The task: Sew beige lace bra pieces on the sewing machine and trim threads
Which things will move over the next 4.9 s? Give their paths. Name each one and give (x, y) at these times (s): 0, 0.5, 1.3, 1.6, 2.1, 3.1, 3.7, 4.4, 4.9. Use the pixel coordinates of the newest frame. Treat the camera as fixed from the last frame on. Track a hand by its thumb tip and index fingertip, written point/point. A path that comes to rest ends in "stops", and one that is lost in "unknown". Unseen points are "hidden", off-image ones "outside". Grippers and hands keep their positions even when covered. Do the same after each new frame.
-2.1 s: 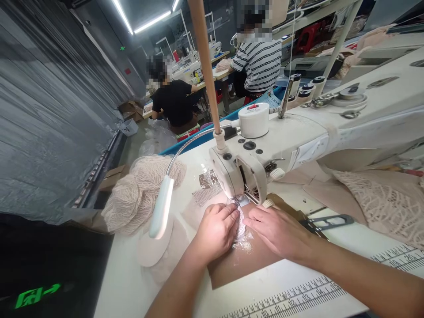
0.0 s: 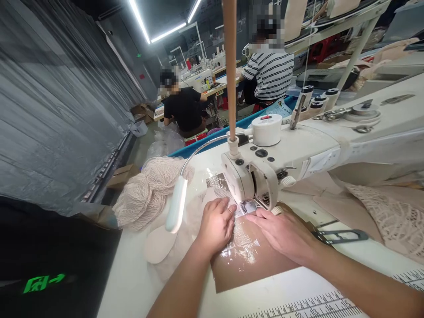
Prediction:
beige lace bra cup piece: (207, 205) (204, 204) (195, 207) stops
beige lace bra cup piece: (166, 247) (166, 247) outside (253, 278) (254, 263) (250, 259) (247, 256) (240, 248) (239, 247)
left hand: (233, 216)/(238, 207) (215, 208)/(218, 198) (154, 308)/(155, 275) (236, 254)/(234, 226) (237, 230)/(242, 224) (249, 241)/(247, 217) (246, 236)/(246, 213) (246, 231)/(251, 225) (245, 234)/(250, 228)

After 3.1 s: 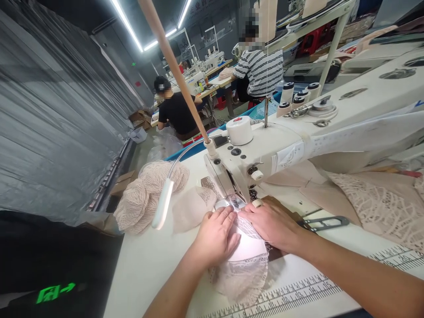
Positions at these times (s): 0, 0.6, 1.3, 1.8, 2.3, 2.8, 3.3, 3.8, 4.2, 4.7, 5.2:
beige lace bra cup piece: (241, 252) (239, 249) (232, 242) (231, 241) (227, 237) (226, 238) (225, 235) (223, 230) (221, 227) (219, 216) (220, 222)
left hand: (239, 235)/(238, 212) (237, 231)/(237, 208) (236, 225)/(241, 220) (236, 229)/(240, 222) (230, 222)/(235, 215) (230, 224)/(241, 215) (230, 222)/(241, 212) (231, 222)/(239, 210) (233, 224)/(234, 207) (233, 223)/(232, 230) (230, 223)/(230, 228)
right hand: (250, 218)/(242, 220) (251, 213)/(244, 216) (251, 217)/(250, 226) (252, 221)/(250, 230) (255, 220)/(241, 219) (255, 219)/(241, 217) (256, 217)/(241, 214) (254, 216)/(241, 215) (252, 215)/(239, 214) (254, 221)/(247, 227) (255, 222)/(247, 227)

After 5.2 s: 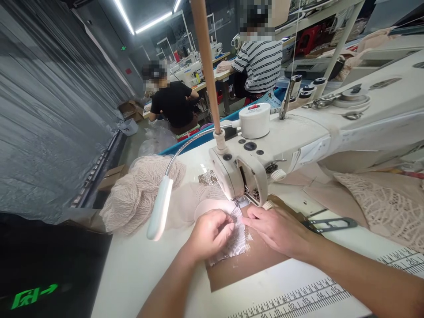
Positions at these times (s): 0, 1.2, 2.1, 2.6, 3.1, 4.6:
beige lace bra cup piece: (221, 223) (218, 216) (218, 213) (217, 213) (218, 213) (209, 204)
left hand: (232, 225)/(232, 230) (236, 234)/(240, 220) (239, 240)/(246, 232) (237, 239)/(246, 232) (236, 229)/(243, 216) (229, 216)/(236, 208)
right hand: (258, 223)/(249, 228) (258, 226)/(243, 228) (262, 232)/(251, 237) (262, 234)/(253, 239) (266, 235)/(259, 242) (261, 220)/(240, 214)

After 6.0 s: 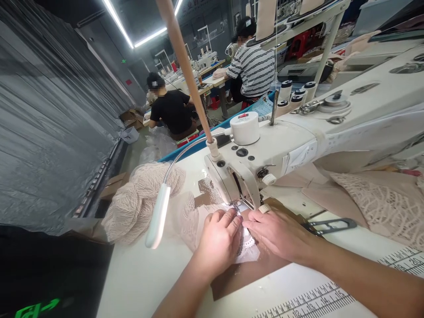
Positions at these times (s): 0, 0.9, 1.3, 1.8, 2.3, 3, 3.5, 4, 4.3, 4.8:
beige lace bra cup piece: (217, 231) (222, 227) (218, 224) (210, 219) (203, 214) (197, 214) (235, 270) (237, 267) (237, 275) (239, 290)
metal thread snips: (329, 227) (329, 227) (329, 227) (329, 227) (329, 227) (329, 227) (315, 230) (296, 235) (282, 239) (255, 247)
left hand: (241, 229)/(244, 217) (242, 235)/(243, 217) (241, 231)/(244, 218) (232, 227)/(240, 214) (226, 219)/(230, 208) (215, 216)/(222, 209) (254, 311)/(263, 281) (225, 242)/(221, 222) (227, 246)/(223, 239) (233, 252)/(236, 246)
right hand: (253, 228)/(251, 233) (261, 227)/(248, 228) (262, 233)/(254, 236) (257, 231)/(250, 236) (248, 226)/(240, 225) (252, 231)/(240, 227) (334, 229)/(309, 223) unknown

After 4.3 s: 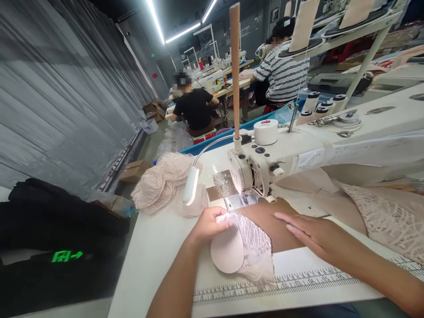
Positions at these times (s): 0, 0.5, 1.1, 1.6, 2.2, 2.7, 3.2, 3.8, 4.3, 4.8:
beige lace bra cup piece: (240, 246) (241, 254) (244, 255) (244, 260) (247, 268) (256, 258) (253, 250) (241, 236) (241, 236) (237, 228)
metal thread snips: (283, 227) (259, 226) (260, 229) (255, 229) (253, 231) (266, 224) (263, 223) (261, 222) (261, 223) (258, 222)
left hand: (236, 224)/(232, 221) (240, 227)/(243, 226) (240, 225)/(241, 228) (243, 231)/(244, 235) (247, 239)/(236, 244) (233, 220)/(233, 222) (249, 231)/(250, 225) (239, 224)/(249, 210) (249, 226)/(251, 212) (246, 218)/(247, 204)
right hand: (290, 227)/(273, 215) (251, 225)/(240, 217) (257, 229)/(249, 223) (248, 228)/(241, 228) (245, 230)/(244, 236) (256, 222)/(262, 227) unknown

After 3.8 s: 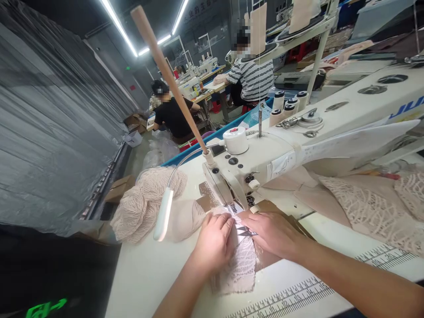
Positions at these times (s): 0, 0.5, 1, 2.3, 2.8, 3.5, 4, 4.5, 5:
beige lace bra cup piece: (233, 252) (233, 253) (228, 244) (219, 233) (216, 226) (252, 295) (252, 301) (254, 299) (255, 297)
metal thread snips: (250, 232) (251, 235) (248, 232) (250, 233) (249, 232) (251, 238) (254, 243) (248, 244) (248, 229)
left hand: (230, 239)/(237, 220) (239, 240)/(240, 223) (235, 231)/(235, 213) (230, 227)/(239, 217) (227, 226)/(232, 210) (233, 267)/(230, 242) (238, 251)/(241, 247) (240, 249)/(236, 256) (238, 255)/(234, 254)
right hand: (252, 230)/(240, 226) (251, 230)/(247, 234) (252, 230)/(239, 224) (253, 230)/(238, 223) (253, 229)/(239, 227) (244, 240)/(231, 227) (242, 249)/(230, 232) (241, 249)/(236, 246) (243, 233)/(239, 227)

